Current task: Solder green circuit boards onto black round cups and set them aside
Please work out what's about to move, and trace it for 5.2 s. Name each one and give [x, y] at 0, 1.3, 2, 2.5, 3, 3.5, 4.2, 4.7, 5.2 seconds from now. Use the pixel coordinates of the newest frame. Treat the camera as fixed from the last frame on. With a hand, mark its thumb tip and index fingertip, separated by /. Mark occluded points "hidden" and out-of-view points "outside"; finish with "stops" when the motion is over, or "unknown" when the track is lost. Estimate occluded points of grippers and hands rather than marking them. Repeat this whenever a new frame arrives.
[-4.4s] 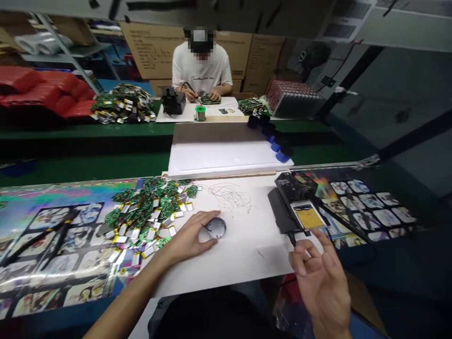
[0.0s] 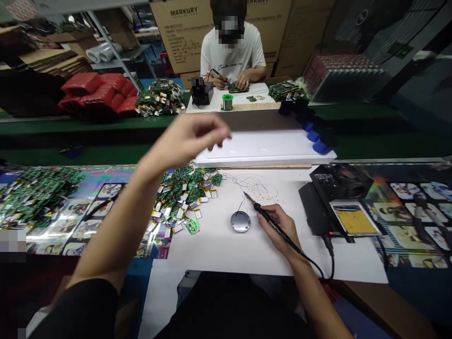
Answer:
black soldering iron: [268, 218] [283, 209] [256, 187] [255, 190] [283, 207] [275, 228] [265, 223] [261, 226] [270, 225]
green circuit board with battery: hidden [216, 182] [199, 163] [221, 175] [250, 206] [252, 224] [243, 223] [242, 228] [241, 227]
right hand: [258, 215]/[260, 210] [266, 203]/[265, 201] [235, 192]/[238, 184] [229, 197]/[238, 185] [249, 221]/[261, 205] [255, 238]/[257, 222] [247, 234]/[246, 223] [242, 237]/[242, 225] [248, 229]/[253, 221]

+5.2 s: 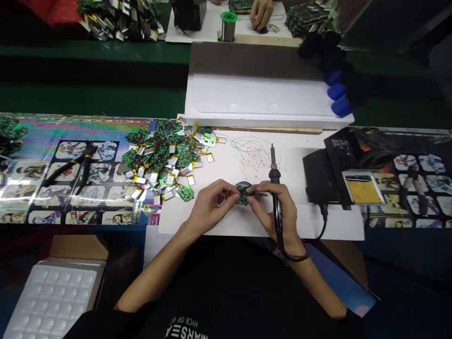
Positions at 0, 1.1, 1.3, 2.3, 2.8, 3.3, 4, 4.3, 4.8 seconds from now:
black soldering iron: [276, 195] [277, 196] [276, 195] [313, 194] [302, 207] [291, 201] [291, 201] [308, 198] [269, 194]
left hand: [240, 194]/[239, 196] [244, 197]/[243, 200] [246, 203]/[245, 200] [240, 197]/[242, 200] [239, 197]/[239, 201] [238, 196]/[239, 201] [238, 195]/[240, 201] [238, 197]/[239, 201] [242, 196]/[240, 199]
right hand: [249, 198]/[257, 190] [253, 200]/[253, 191] [252, 199]/[254, 189] [307, 192]/[308, 183] [290, 205]/[293, 201] [282, 205]/[281, 196] [279, 202]/[278, 196] [304, 195]/[305, 189] [248, 203]/[249, 190]

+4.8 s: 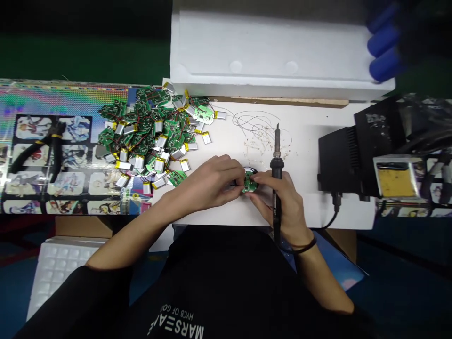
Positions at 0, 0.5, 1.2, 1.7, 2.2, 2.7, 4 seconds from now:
black soldering iron: [277, 185] [272, 187] [326, 203] [310, 239] [299, 238] [299, 238] [302, 194]
left hand: [243, 186]/[242, 189] [246, 187]/[244, 186] [248, 188]/[246, 187] [247, 186]/[245, 186] [246, 185]/[246, 185] [245, 186]/[244, 186] [245, 192]/[247, 179]
right hand: [250, 193]/[253, 180] [252, 189]/[250, 182] [304, 198]/[304, 179] [291, 229]/[296, 224] [282, 224]/[286, 222] [281, 226]/[284, 222] [285, 188]/[280, 183]

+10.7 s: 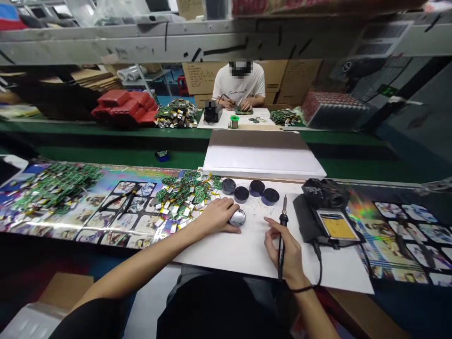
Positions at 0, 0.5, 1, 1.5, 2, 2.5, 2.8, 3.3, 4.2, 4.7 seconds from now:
black soldering iron: [282, 235] [248, 215] [255, 232] [275, 227] [286, 229] [276, 233] [270, 235] [262, 234] [265, 229] [265, 230]
black and blue round cup: [238, 218] [235, 210] [239, 226] [240, 223] [243, 225] [248, 225] [249, 225] [245, 223] stops
black and blue round cup: [233, 194] [219, 210] stops
green circuit board with battery: hidden [200, 188] [204, 187] [249, 217] [265, 227] [257, 229] [252, 228] [244, 230] [245, 225] [246, 227]
left hand: [239, 234]/[236, 210] [203, 194]/[201, 187] [206, 189]/[201, 189] [258, 216]/[247, 206] [249, 245]/[247, 214] [250, 234]/[252, 234] [246, 228]/[245, 223] [242, 223]/[240, 225] [244, 231]/[244, 233] [244, 228]/[243, 232]
right hand: [269, 233]/[268, 222] [234, 219]/[237, 209] [239, 238]/[243, 225] [245, 233]/[257, 220] [264, 238]/[271, 223] [260, 241]/[260, 225] [256, 241]/[253, 224] [247, 241]/[247, 226] [248, 233]/[251, 225] [251, 232]/[251, 224]

